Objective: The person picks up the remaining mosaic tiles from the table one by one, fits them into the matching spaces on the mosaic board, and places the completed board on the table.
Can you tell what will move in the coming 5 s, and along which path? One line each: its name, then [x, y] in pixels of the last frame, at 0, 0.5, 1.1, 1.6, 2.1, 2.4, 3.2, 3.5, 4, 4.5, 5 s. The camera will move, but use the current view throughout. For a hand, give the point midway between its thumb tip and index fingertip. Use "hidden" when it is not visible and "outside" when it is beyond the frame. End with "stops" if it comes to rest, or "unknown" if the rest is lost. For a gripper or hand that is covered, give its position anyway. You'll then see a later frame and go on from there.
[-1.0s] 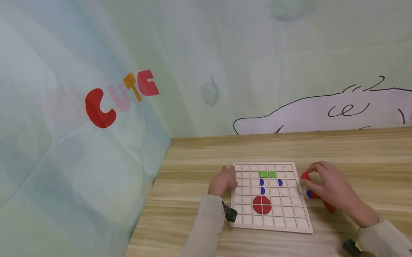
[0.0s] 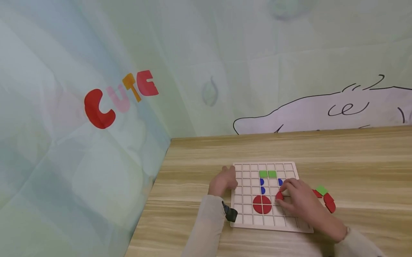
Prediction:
right hand: [270, 197] [268, 199] [266, 201] [268, 200] [290, 193] [306, 192] [322, 206] [322, 207] [318, 208] [319, 210] [314, 208]

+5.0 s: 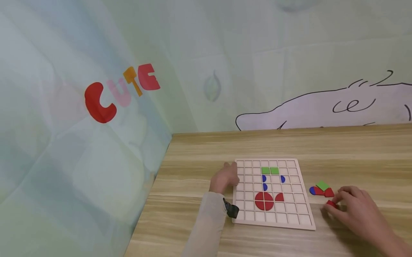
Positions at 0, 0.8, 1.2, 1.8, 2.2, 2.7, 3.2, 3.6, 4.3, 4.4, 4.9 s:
red quarter-circle tile: [332, 205] [287, 208] [283, 207] stops
right hand: [316, 206] [276, 210] [274, 209] [274, 210] [272, 206] [272, 206] [290, 197] [310, 190] [306, 190] stops

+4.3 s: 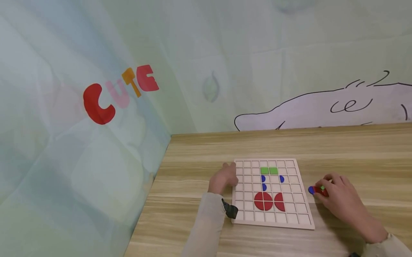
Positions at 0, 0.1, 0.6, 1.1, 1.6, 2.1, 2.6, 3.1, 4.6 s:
red quarter-circle tile: [318, 190] [318, 190] [316, 189] [302, 189] [289, 195] stops
right hand: [305, 190] [305, 190] [305, 190] [292, 190] [279, 196] [277, 197] [279, 194] [291, 189] [317, 191]

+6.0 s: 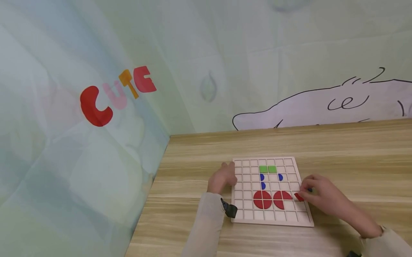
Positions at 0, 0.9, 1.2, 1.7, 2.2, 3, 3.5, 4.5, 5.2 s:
red quarter-circle tile: [299, 197] [296, 205] [296, 205] [291, 205] [292, 205] [288, 204] stops
right hand: [291, 194] [290, 205] [290, 206] [287, 204] [283, 204] [280, 205] [279, 205] [282, 205] [302, 190]

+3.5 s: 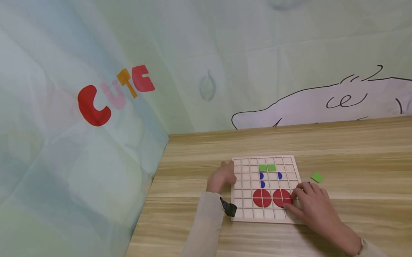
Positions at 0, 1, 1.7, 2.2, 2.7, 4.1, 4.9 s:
blue semicircle tile: [309, 183] [309, 183] [309, 183] [307, 183] [306, 182] [284, 184] [282, 184]
right hand: [279, 204] [281, 203] [302, 188] [299, 185] [299, 184] [277, 183] [277, 183]

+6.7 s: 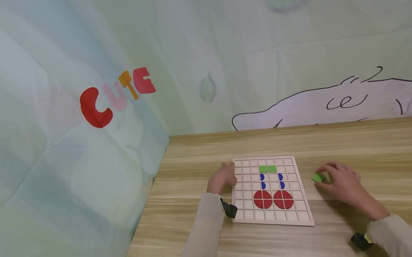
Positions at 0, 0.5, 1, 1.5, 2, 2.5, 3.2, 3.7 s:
green square tile: [317, 178] [317, 178] [317, 178] [310, 171] [293, 168] [282, 168] stops
right hand: [306, 178] [306, 178] [306, 178] [299, 172] [282, 168] [273, 167] stops

